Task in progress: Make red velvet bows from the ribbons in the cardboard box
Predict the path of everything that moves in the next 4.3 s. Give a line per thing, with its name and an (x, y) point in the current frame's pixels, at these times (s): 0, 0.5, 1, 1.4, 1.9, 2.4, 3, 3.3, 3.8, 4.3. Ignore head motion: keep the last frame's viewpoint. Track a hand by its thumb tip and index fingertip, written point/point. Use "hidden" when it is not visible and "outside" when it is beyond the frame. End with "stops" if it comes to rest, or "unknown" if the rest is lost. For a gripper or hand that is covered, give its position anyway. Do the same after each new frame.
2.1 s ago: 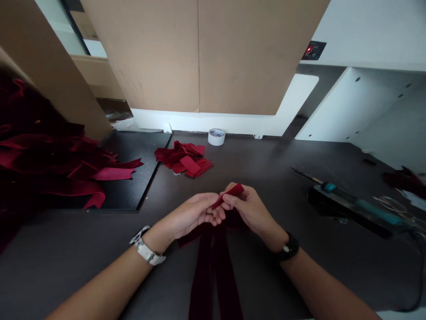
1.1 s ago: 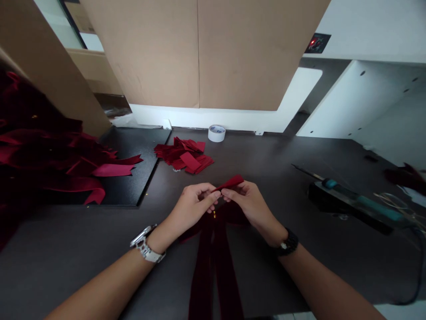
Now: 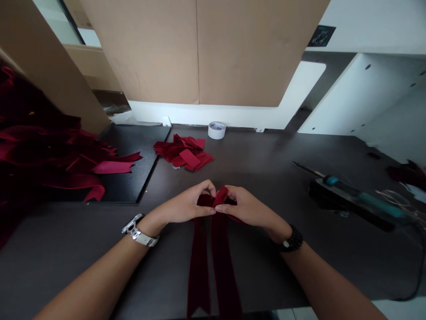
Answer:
red velvet bow: (212, 205) (211, 203) (213, 200) (218, 199) (230, 213) (214, 194) (215, 192) (217, 191) (219, 192) (221, 194)
short red velvet strip: (220, 197) (217, 195) (220, 191) (222, 186) (221, 189) (218, 192) (214, 195) (216, 191) (219, 192) (220, 194)
left hand: (218, 210)/(214, 200) (218, 210)/(214, 199) (217, 207)/(214, 196) (218, 204)/(215, 194) (220, 207)/(228, 203) (210, 192)/(209, 192) (217, 192)/(208, 193) (218, 193)/(211, 197) (217, 195)/(216, 195) (218, 197)/(216, 195)
right hand: (215, 206)/(217, 206) (218, 213)/(215, 190) (215, 199)/(218, 196) (219, 189)/(224, 196) (219, 196)/(224, 195) (214, 208)/(213, 208) (218, 198)/(218, 204) (216, 193)/(221, 199) (219, 196)/(223, 182) (221, 196)/(223, 197)

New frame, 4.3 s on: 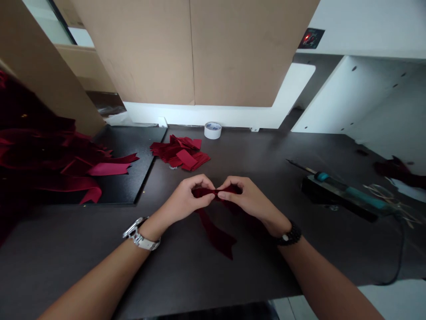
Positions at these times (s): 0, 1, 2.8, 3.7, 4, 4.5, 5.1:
teal and black glue gun: (341, 195) (341, 195) (309, 266) (310, 269) (309, 269) (305, 268) (312, 271)
left hand: (215, 195)/(213, 193) (215, 192)/(210, 193) (209, 188)/(205, 191) stops
right hand: (218, 194)/(219, 195) (311, 200)/(322, 197) (268, 246)/(274, 231) (267, 253)/(275, 231) (272, 249)/(272, 235) (265, 253)/(270, 232) (273, 253)/(272, 236)

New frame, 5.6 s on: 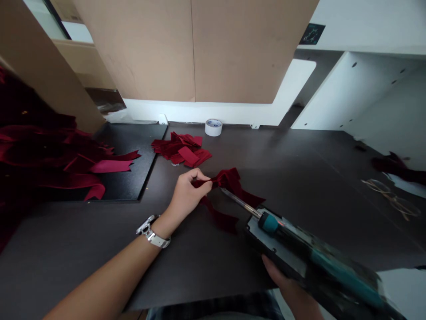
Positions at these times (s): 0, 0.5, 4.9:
left hand: (211, 182)/(207, 186) (211, 183)/(207, 187) outside

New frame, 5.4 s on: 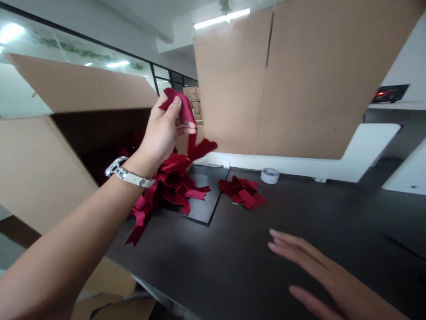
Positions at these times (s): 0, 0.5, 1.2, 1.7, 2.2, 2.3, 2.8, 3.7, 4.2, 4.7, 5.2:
red velvet bow: (189, 124) (298, 226) (272, 244) (279, 238) stops
short red velvet strip: hidden hidden (249, 198) (249, 195) (277, 225) (277, 227) (282, 231) (277, 229) (282, 227) (283, 227) (284, 230)
left hand: (178, 101)/(183, 103) (208, 142)/(218, 148) (251, 205)/(253, 202) (255, 195)/(255, 199) (280, 221)/(271, 225) (281, 222)/(273, 227) (282, 229)/(276, 217) (285, 238)/(281, 233) (283, 231)/(278, 233) (281, 226)/(276, 229) (279, 229)/(276, 231)

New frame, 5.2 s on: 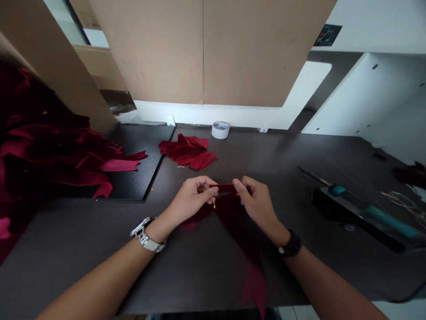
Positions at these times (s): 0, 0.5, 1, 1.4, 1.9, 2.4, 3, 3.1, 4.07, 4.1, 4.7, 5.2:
red velvet bow: (215, 207) (215, 207) (215, 207) (215, 207) (215, 203) (214, 204) (215, 205) (216, 203) (221, 200) (221, 200) (232, 207) (231, 207)
short red velvet strip: (226, 189) (234, 187) (230, 185) (235, 184) (226, 199) (224, 201) (223, 199) (222, 195) (225, 187) (226, 186) (225, 189) (222, 191)
left hand: (220, 190)/(219, 191) (228, 191)/(223, 193) (224, 188)/(219, 191) (224, 189)/(221, 192) (211, 210)/(215, 202) (216, 212)/(216, 203) (217, 214)/(216, 203) (218, 212)/(216, 202) (218, 207)/(219, 194) (218, 207)/(220, 194) (222, 207)/(227, 204) (221, 208)/(224, 209)
right hand: (234, 179)/(244, 198) (223, 191)/(218, 187) (243, 174)/(225, 192) (227, 187)/(232, 193) (223, 206)/(221, 203) (219, 209)/(221, 209) (218, 207)/(219, 208) (218, 204)/(218, 204) (221, 193)/(218, 190) (221, 193)/(219, 191) (223, 195)/(223, 199) (223, 193)/(225, 198)

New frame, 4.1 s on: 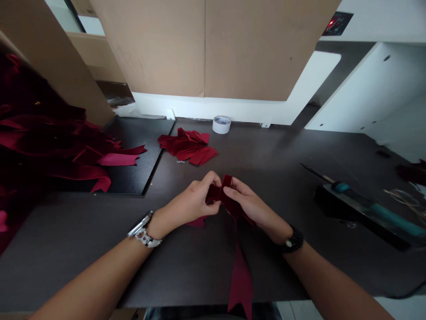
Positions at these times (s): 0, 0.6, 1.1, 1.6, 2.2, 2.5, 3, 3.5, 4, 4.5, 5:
red velvet bow: (222, 196) (233, 203) (232, 204) (215, 191) (219, 189) (222, 189) (224, 188) (223, 187) (223, 193) (219, 191) (219, 194)
short red velvet strip: (226, 182) (226, 185) (223, 187) (216, 198) (221, 195) (223, 191) (219, 191) (221, 182) (225, 191) (222, 191) (216, 195)
left hand: (218, 203)/(220, 190) (223, 203)/(227, 200) (221, 204)/(225, 205) (218, 190)/(209, 192) (222, 189)/(212, 194) (223, 189)/(216, 195) (221, 180)/(212, 193) (223, 190)/(217, 190) (224, 192)/(219, 193) (221, 191)/(217, 194) (222, 182)/(214, 191)
right hand: (222, 188)/(219, 186) (223, 191)/(223, 195) (223, 189)/(226, 194) (213, 215)/(218, 200) (220, 196)/(224, 199) (220, 193)/(227, 196) (222, 194)/(228, 198) (224, 195)/(231, 199) (223, 199)/(230, 203) (221, 197)/(222, 201) (222, 199)/(225, 204)

